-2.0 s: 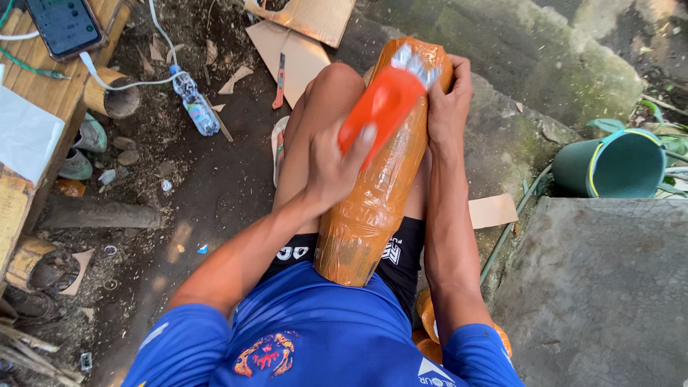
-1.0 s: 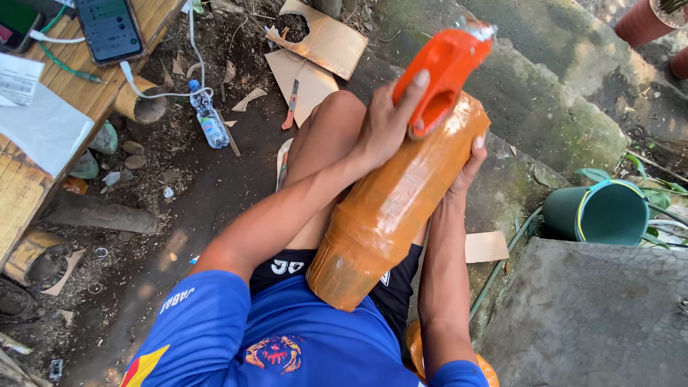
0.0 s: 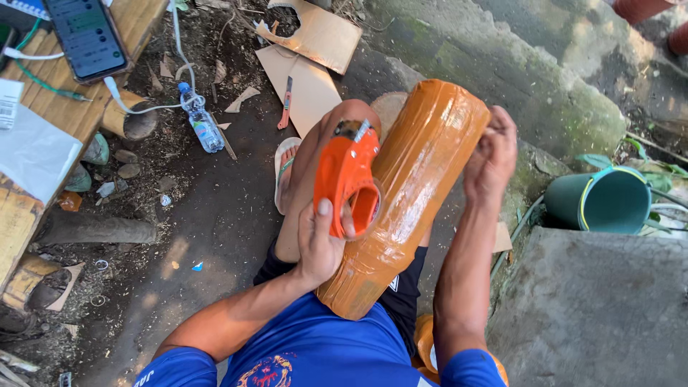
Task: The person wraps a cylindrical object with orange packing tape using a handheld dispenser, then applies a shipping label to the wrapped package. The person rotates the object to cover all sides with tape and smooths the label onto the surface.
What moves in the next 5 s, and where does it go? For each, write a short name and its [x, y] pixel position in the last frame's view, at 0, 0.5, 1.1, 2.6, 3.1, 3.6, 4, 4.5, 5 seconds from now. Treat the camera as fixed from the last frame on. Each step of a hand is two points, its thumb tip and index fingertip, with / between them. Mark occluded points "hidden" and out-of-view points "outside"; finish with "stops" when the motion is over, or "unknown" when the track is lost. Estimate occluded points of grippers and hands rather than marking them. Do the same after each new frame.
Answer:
cylindrical package wrapped in orange tape: [403, 197] [397, 197] [379, 196] [385, 198] [383, 189] [386, 195] [381, 196] stops
red-orange handheld tape dispenser: [347, 181] [360, 210] [446, 57] [392, 117] [382, 95] [352, 162] [413, 93] [419, 80] [416, 83]
left hand: [321, 204]/[342, 208] [342, 231]/[355, 236] [442, 76]/[430, 93] [374, 127]/[372, 142] [357, 98]/[368, 119] [331, 170]/[341, 190] [402, 104]/[401, 124] [411, 100]/[404, 113] [409, 104]/[404, 115]
right hand: [494, 129]/[492, 109] [442, 103]/[448, 94] [441, 103]/[432, 97] [446, 113]/[444, 101] [451, 111]/[448, 99] [453, 115]/[449, 101] [450, 114]/[446, 102] stops

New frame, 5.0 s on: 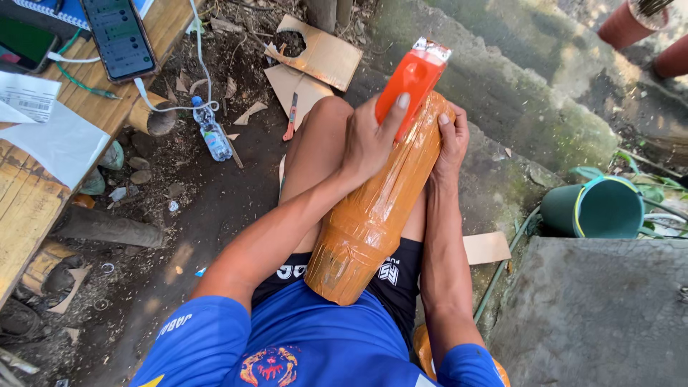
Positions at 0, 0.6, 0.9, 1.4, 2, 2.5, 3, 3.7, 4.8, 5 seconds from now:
cylindrical package wrapped in orange tape: [381, 200] [379, 199] [383, 205] [389, 192] [393, 188] [386, 197] [407, 199] [410, 193] [402, 194] [404, 191]
red-orange handheld tape dispenser: [411, 86] [383, 112] [397, 114] [333, 209] [354, 201] [429, 80] [309, 183] [340, 200] [356, 167] [377, 188]
left hand: [404, 103]/[401, 117] [367, 121]/[372, 141] [370, 121]/[377, 145] [305, 218]/[318, 237] [335, 215]/[348, 225] [419, 94]/[412, 110] [304, 219]/[320, 203] [344, 233]/[338, 216] [354, 201]/[350, 189] [369, 229]/[366, 209]
right hand: [444, 116]/[441, 107] [443, 117]/[439, 108] [453, 129]/[448, 118] [406, 97]/[432, 100] [462, 100]/[451, 106] [447, 104]/[446, 110] [496, 150]/[478, 131] [429, 150]/[500, 115] [443, 145]/[493, 128] [448, 151]/[490, 129]

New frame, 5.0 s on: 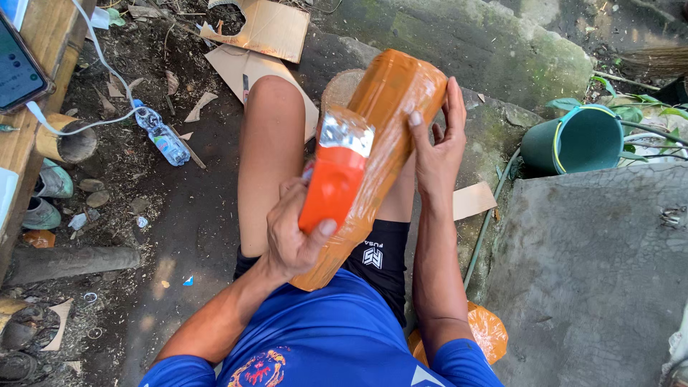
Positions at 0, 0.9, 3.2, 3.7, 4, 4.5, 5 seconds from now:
cylindrical package wrapped in orange tape: [372, 167] [358, 158] hidden hidden [362, 145] [363, 154] [361, 157]
red-orange handheld tape dispenser: [335, 174] [373, 227] [254, 344] [199, 329] outside outside hidden
left hand: [332, 221]/[330, 198] [363, 277]/[348, 250] [255, 348]/[259, 358] [197, 349]/[189, 318] outside [340, 263]/[315, 189] [325, 253]/[319, 199]
right hand: [409, 115]/[451, 82] [406, 173]/[404, 167] unknown

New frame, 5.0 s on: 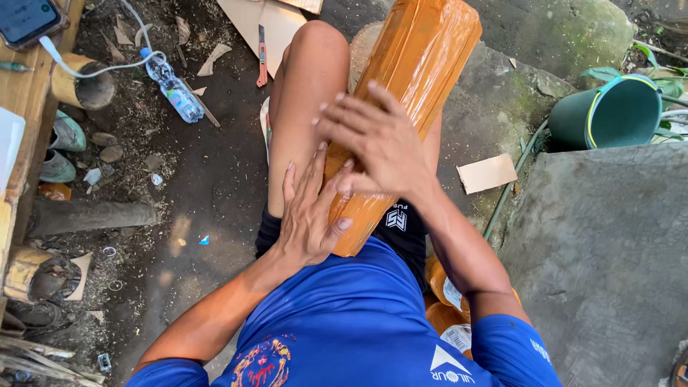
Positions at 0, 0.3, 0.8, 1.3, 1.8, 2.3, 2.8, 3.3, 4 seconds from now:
cylindrical package wrapped in orange tape: [393, 118] [395, 124] [398, 118] [398, 115] [400, 120] [392, 122] [398, 113] [401, 111] [415, 109]
left hand: [351, 217]/[345, 161] [339, 205]/[343, 163] [345, 199]/[351, 154] [335, 193]/[347, 159] [363, 228]/[355, 156] [351, 264]/[350, 160] [353, 227]/[359, 177] [356, 217]/[370, 182] [283, 156]/[265, 127]
right hand: [334, 191]/[317, 115] [336, 266]/[301, 181] [416, 164]/[391, 113] [361, 187]/[357, 146] [361, 212]/[399, 142] [354, 198]/[392, 148] [357, 212]/[385, 153] [424, 64]/outside [484, 22]/[488, 8]

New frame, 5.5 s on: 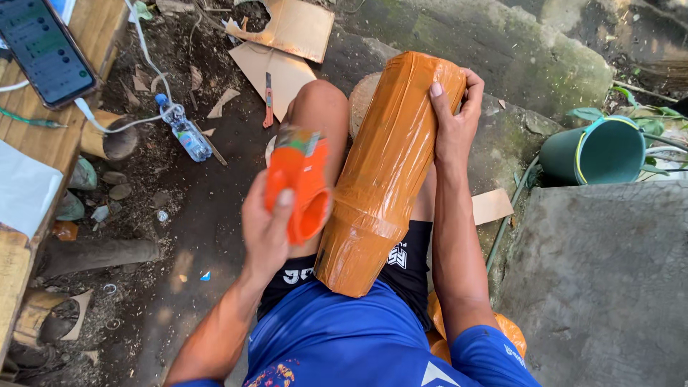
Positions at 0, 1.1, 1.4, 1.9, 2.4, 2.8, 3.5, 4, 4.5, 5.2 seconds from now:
red-orange handheld tape dispenser: [298, 185] [362, 160] [379, 97] [329, 170] [469, 209] [469, 193] [486, 93] [470, 155] [469, 130] [453, 180]
left hand: [288, 188]/[289, 164] [359, 161]/[359, 146] [375, 94]/[382, 85] [320, 182]/[323, 155] [445, 265]/[472, 240] [399, 240]/[382, 182] [394, 233]/[376, 177] [401, 238]/[386, 179] [396, 233]/[374, 175] [404, 244]/[365, 170]
right hand: [435, 86]/[452, 74] [417, 90]/[437, 74] [420, 86]/[447, 70] [436, 105]/[465, 75] [454, 220]/[496, 190] [462, 205]/[490, 163] [479, 107]/[504, 75] [468, 163]/[480, 124] [466, 136]/[469, 112] [457, 188]/[454, 167]

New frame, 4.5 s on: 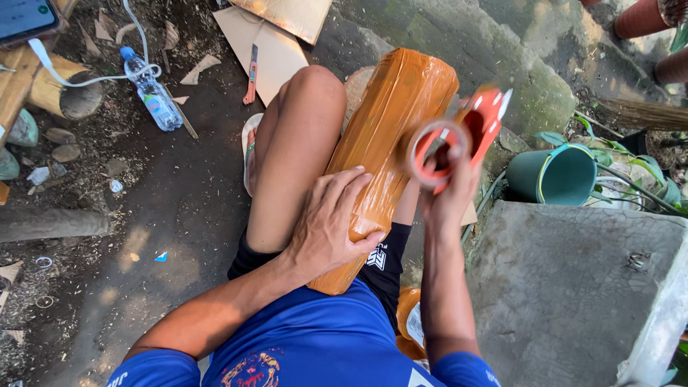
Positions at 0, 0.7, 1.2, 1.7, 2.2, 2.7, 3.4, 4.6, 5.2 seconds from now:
cylindrical package wrapped in orange tape: [378, 167] [386, 167] [388, 167] [386, 165] [385, 164] [380, 168] [379, 173] [379, 170] [392, 162]
red-orange handheld tape dispenser: [460, 142] [438, 188] [431, 196] [441, 171] [464, 148] [487, 106] [459, 135] [495, 75] [439, 188]
left hand: [378, 234]/[364, 174] [383, 245]/[355, 167] [390, 250]/[357, 166] [390, 249]/[357, 168] [385, 246]/[350, 164] [380, 247]/[370, 179] [376, 245]/[353, 183] [368, 248]/[350, 172] [242, 119]/[178, 73]
right hand: [457, 147]/[462, 123] [441, 197]/[439, 175] [432, 206]/[447, 161] [444, 186]/[460, 141] [464, 161]/[471, 127] [488, 113]/[485, 94] [461, 146]/[476, 105] [496, 82]/[508, 63] [444, 199]/[433, 188]

